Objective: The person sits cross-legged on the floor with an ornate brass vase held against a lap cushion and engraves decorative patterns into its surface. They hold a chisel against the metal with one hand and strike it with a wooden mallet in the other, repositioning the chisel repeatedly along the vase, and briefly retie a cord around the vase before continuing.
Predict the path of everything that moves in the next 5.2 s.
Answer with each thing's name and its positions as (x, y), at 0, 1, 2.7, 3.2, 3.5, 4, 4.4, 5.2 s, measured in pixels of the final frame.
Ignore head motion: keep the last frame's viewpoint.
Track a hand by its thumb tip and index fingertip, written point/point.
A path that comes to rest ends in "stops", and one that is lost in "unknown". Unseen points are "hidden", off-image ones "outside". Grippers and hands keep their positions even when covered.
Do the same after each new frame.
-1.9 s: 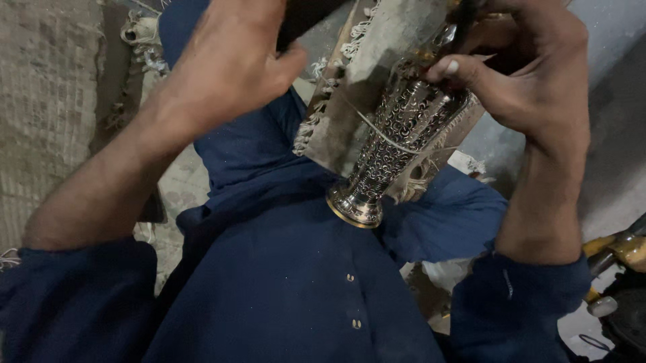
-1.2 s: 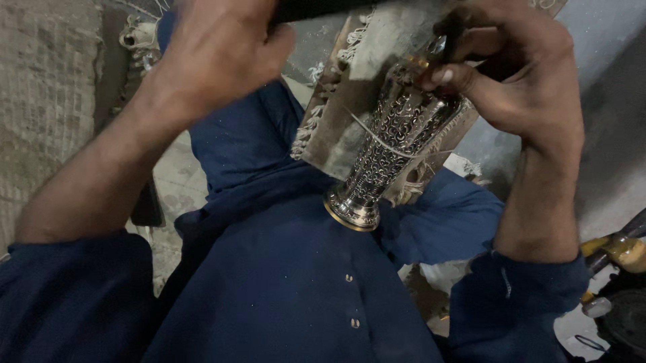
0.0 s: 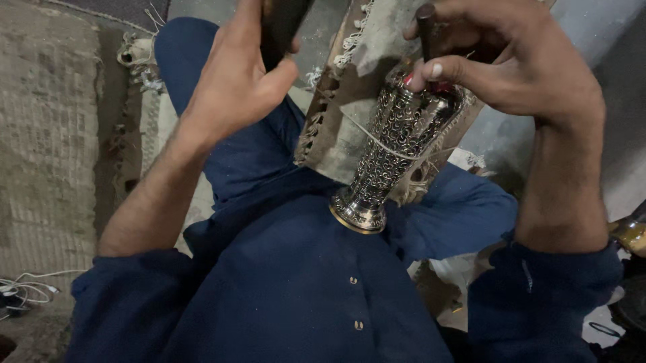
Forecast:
wooden mallet: (285, 22) (286, 55) (348, 27) (304, 23) (276, 22) (316, 45) (313, 58) (325, 41)
metal chisel: (428, 38) (458, 60) (458, 60) (452, 45) (437, 47) (468, 60) (463, 62) (473, 68)
left hand: (289, 63)/(288, 1) (296, 69)/(293, 44) (292, 48)/(305, 8) (303, 57)/outside (297, 58)/(298, 3) (299, 88)/(310, 13) (322, 84)/(329, 37) (299, 73)/(331, 36)
right hand: (433, 68)/(423, 28) (455, 84)/(469, 61) (455, 84)/(455, 39) (455, 73)/(455, 26) (449, 77)/(446, 30) (466, 87)/(470, 45) (456, 91)/(462, 63) (466, 99)/(467, 60)

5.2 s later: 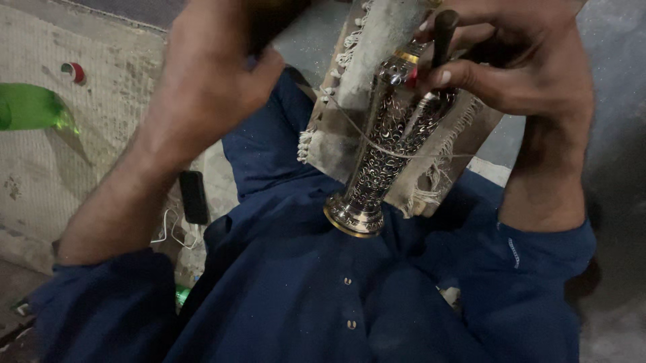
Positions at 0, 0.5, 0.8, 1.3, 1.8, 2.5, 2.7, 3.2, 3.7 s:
wooden mallet: (273, 17) (320, 7) outside (314, 2) (288, 21) (342, 24) (334, 22) (271, 2) (351, 6)
metal chisel: (441, 43) (441, 41) (440, 43) (433, 34) (462, 42) (455, 56) stops
left hand: (256, 52)/(269, 9) (266, 31)/outside (264, 36)/outside (262, 30)/outside (271, 66)/outside (271, 56)/(284, 3) (269, 48)/(281, 7) (261, 27)/outside (271, 17)/outside
right hand: (441, 81)/(431, 33) (442, 76)/(432, 31) (439, 74)/(430, 30) (437, 60)/(433, 1) (455, 74)/(454, 29) (453, 81)/(458, 31) (454, 82)/(455, 39) (454, 80)/(456, 45) (457, 75)/(448, 40)

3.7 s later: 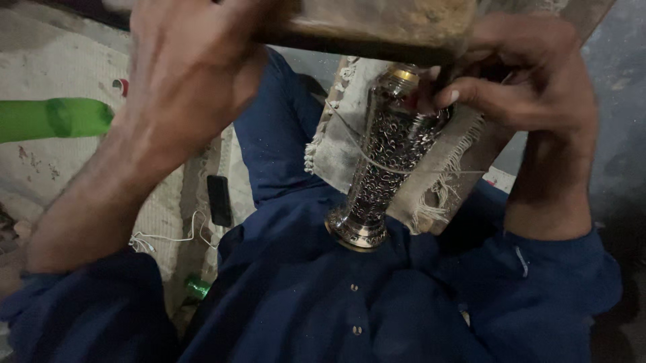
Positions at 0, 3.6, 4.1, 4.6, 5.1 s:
wooden mallet: (328, 27) (283, 70) stops
metal chisel: (444, 77) (467, 255) (430, 200) (415, 198) (401, 200)
ornate brass vase: (398, 133) (398, 133) (371, 135) (337, 138) (337, 138)
left hand: (251, 42)/(260, 15) outside unknown
right hand: (446, 92)/(434, 57) (451, 237)/(454, 237) (423, 187)/(432, 171) (418, 184)/(425, 175) (400, 186)/(408, 176)

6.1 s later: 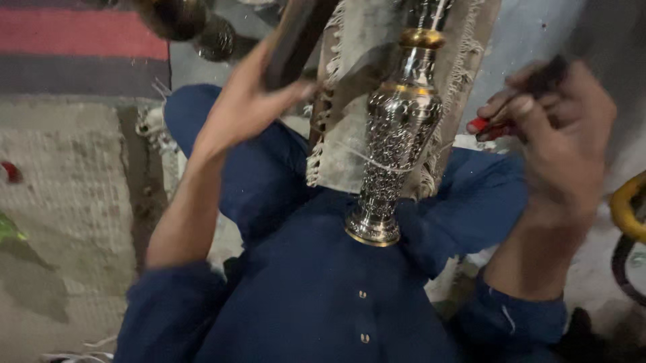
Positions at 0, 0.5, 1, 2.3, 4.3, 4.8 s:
wooden mallet: (301, 35) hidden hidden (301, 90) (334, 52) (326, 51)
metal chisel: (530, 91) (490, 57) (422, 59) (426, 66) (426, 62) (422, 53)
right hand: (509, 99)/(512, 82) (469, 80)/(479, 52) (421, 84)/(416, 49) (429, 83)/(430, 49) (426, 77)/(423, 42) (423, 77)/(425, 46)

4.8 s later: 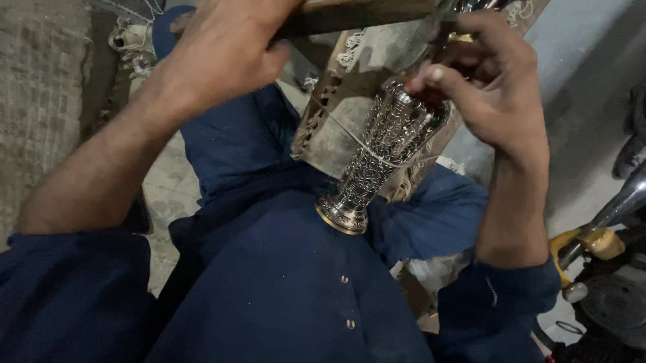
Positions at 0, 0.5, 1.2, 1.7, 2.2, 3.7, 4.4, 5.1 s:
wooden mallet: (343, 14) (292, 48) (300, 50) (349, 32) (353, 22) (316, 58) (291, 49) (358, 41)
metal chisel: (438, 46) (452, 61) (450, 67) (444, 68) (439, 68) (457, 77) (451, 80) (446, 81)
left hand: (284, 46)/(295, 8) (296, 66)/(299, 46) (290, 59)/(285, 57) (293, 44)/(304, 22) (294, 42)/outside (311, 72)/(310, 57) (287, 65)/(288, 62) (286, 42)/(315, 26)
right hand: (432, 71)/(442, 40) (444, 84)/(461, 50) (444, 92)/(453, 50) (438, 91)/(445, 54) (441, 86)/(438, 48) (447, 97)/(462, 68) (443, 104)/(456, 75) (441, 106)/(445, 72)

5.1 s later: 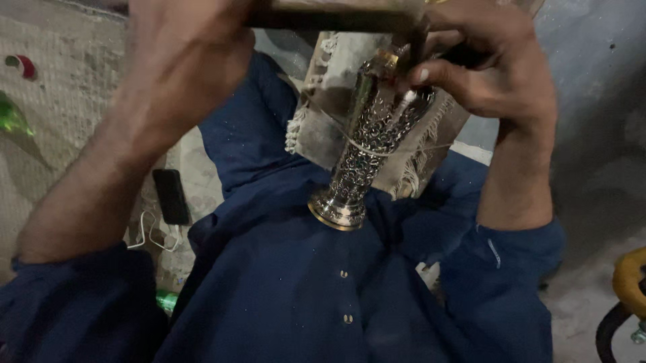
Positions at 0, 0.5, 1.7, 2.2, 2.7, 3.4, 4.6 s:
wooden mallet: (308, 16) (317, 1) (294, 19) (307, 10) (337, 2) outside (295, 25)
metal chisel: (416, 48) (411, 34) (429, 54) (427, 55) (420, 54) (417, 47) (436, 58)
left hand: (231, 27)/(254, 5) (255, 30)/outside (260, 42)/outside (244, 33)/outside (247, 17)/outside (247, 26)/outside (262, 72)/outside
right hand: (415, 78)/(412, 37) (409, 57)/(416, 14) (418, 80)/(435, 41) (423, 82)/(431, 41) (418, 81)/(423, 38) (416, 75)/(421, 28) (430, 80)/(435, 44)

